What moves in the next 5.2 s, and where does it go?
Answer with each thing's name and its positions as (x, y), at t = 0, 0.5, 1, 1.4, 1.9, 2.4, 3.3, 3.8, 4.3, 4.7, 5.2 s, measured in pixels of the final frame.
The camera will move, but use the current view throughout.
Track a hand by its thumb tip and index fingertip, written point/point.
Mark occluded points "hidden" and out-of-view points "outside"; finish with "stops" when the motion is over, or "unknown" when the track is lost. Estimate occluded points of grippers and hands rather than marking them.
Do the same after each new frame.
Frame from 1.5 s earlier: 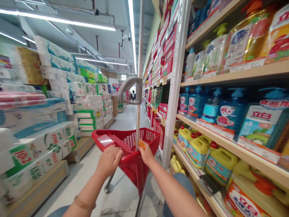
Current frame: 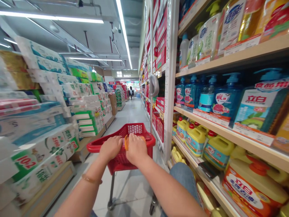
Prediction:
red shopping cart with flag pole: (126, 148) (129, 149) (133, 148) (134, 148) (131, 149) (129, 151) (126, 152) (127, 153) (129, 152) (131, 150) (133, 150)
small orange cloth: (127, 142) (130, 140) (133, 137) (134, 137) (139, 139) (140, 141) (140, 139) (136, 140) (135, 146) (134, 148) (134, 154)
left hand: (121, 141)/(123, 140) (125, 141)/(125, 141) (122, 144)/(120, 150) (127, 147)/(127, 152) (128, 145)/(133, 149) (127, 143)/(129, 146) (123, 145)/(124, 150) (125, 150)/(125, 155) (120, 160)/(118, 165) (120, 167)/(117, 174) (129, 173)/(128, 177)
right hand: (130, 146)/(130, 136) (133, 141)/(132, 135) (132, 137)/(132, 134) (134, 138)/(134, 134) (137, 139)/(136, 136) (138, 143)/(139, 143) (142, 141)/(142, 138) (137, 143)/(138, 141) (135, 149)/(135, 146) (132, 151)/(133, 147) (132, 156)/(133, 152)

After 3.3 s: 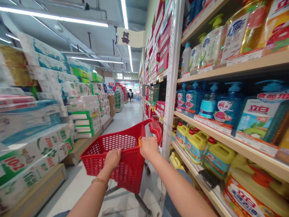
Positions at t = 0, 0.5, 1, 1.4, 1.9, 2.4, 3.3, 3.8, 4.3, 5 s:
red shopping cart with flag pole: (125, 156) (126, 156) (128, 155) (130, 153) (132, 153) (131, 152) (132, 152) (129, 152) (125, 152) (120, 155)
small orange cloth: (140, 142) (136, 143) (134, 149) (133, 151) (133, 158) (134, 172) (140, 170) (143, 169) (146, 169) (145, 159)
left hand: (122, 148)/(122, 153) (124, 154)/(123, 159) (119, 163)/(116, 169) (118, 171)/(114, 178) (128, 178)/(125, 183) (129, 176)/(127, 180) (136, 175)/(134, 178) (139, 177)/(136, 173) (137, 167)/(135, 163) (133, 158)/(130, 159)
right hand: (143, 144)/(143, 141) (137, 146)/(138, 144) (134, 153)/(135, 149) (131, 154)/(132, 150) (131, 160)/(132, 156) (134, 171)/(135, 168) (140, 169)/(139, 163) (143, 170)/(142, 164) (145, 170)/(144, 163) (145, 161)/(146, 154)

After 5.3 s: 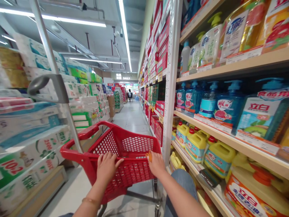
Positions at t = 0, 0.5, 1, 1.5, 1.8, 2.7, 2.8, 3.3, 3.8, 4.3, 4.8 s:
red shopping cart with flag pole: (117, 158) (117, 159) (121, 159) (125, 159) (125, 159) (122, 156) (121, 154) (120, 154) (127, 155) (130, 153) (132, 153)
small orange cloth: (149, 157) (141, 153) (138, 151) (135, 149) (128, 151) (139, 147) (141, 146) (133, 151) (137, 143) (133, 141) (129, 143)
left hand: (124, 158)/(119, 158) (121, 156)/(116, 158) (95, 156)/(90, 150) (100, 158)/(100, 160) (102, 156)/(99, 168) (112, 156)/(114, 158) (117, 154)/(118, 158) (116, 143)/(114, 146) (114, 149)/(111, 152) (119, 148)/(115, 155) (118, 148)/(117, 156)
right hand: (149, 156)/(149, 152) (140, 153)/(140, 148) (136, 154)/(138, 147) (133, 149)/(133, 147) (127, 153)/(124, 148) (138, 150)/(132, 146) (139, 149)/(134, 143) (131, 152)/(131, 142) (136, 145)/(137, 140) (131, 142)/(134, 139) (128, 143)/(130, 141)

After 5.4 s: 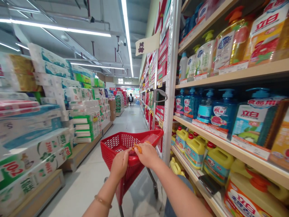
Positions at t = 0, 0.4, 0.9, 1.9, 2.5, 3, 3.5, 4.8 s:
small orange cloth: (138, 148) (130, 154) (129, 156) (138, 148) (133, 154) (125, 169) (130, 171) (142, 174)
left hand: (127, 153)/(131, 150) (128, 151)/(129, 156) (126, 152)/(128, 155) (117, 159)/(114, 167) (114, 167)/(111, 174) (122, 177)/(120, 183) (126, 185)/(124, 185) (130, 184)/(127, 187)
right hand: (136, 148)/(136, 149) (133, 155)/(135, 153) (131, 157)/(131, 152) (138, 149)/(139, 148) (131, 156)/(132, 151) (124, 171)/(124, 162) (128, 175)/(127, 164) (140, 177)/(139, 170)

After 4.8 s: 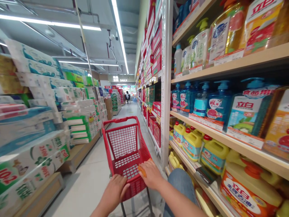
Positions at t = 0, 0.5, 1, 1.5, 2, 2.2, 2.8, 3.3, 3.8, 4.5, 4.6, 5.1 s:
red shopping cart with flag pole: (127, 156) (125, 156) (121, 157) (114, 159) (114, 162) (114, 164) (114, 164) (115, 165) (119, 166) (124, 159) stops
small orange cloth: (142, 171) (146, 168) (147, 170) (149, 163) (148, 161) (141, 163) (142, 160) (141, 157) (131, 159) (132, 153) (128, 154) (137, 153)
left hand: (129, 182)/(127, 184) (135, 181)/(133, 179) (134, 169)/(130, 167) (128, 164)/(123, 163) (123, 163)/(117, 164) (122, 164)/(119, 164) (115, 163)/(111, 164) (115, 164)/(114, 163) (95, 165)/(96, 160) (95, 163)/(101, 165) (98, 161)/(103, 167) (108, 160)/(112, 164)
right hand: (139, 174)/(138, 167) (144, 170)/(143, 163) (145, 170)/(144, 168) (148, 163)/(148, 163) (147, 162)/(148, 156) (140, 166)/(141, 157) (140, 160)/(141, 157) (140, 158)/(140, 152) (129, 161)/(129, 154) (130, 153)/(128, 149) (127, 154)/(125, 150) (135, 153)/(134, 146)

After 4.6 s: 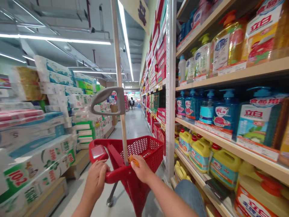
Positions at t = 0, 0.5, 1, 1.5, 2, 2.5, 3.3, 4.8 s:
small orange cloth: (134, 160) (143, 160) (134, 171) (116, 170) (125, 160) (129, 158) (132, 160) (138, 163)
left hand: (106, 166)/(110, 172) (115, 166)/(118, 170) (125, 166)/(127, 167) (117, 159)/(119, 156) (120, 161)/(121, 157) (123, 166)/(123, 163) (124, 167)/(130, 163) (136, 163)/(138, 163)
right hand: (133, 161)/(130, 156) (140, 160)/(140, 153) (132, 176)/(129, 161) (118, 178)/(120, 156) (125, 163)/(127, 151) (128, 161)/(129, 154) (131, 161)/(131, 156) (139, 168)/(138, 156)

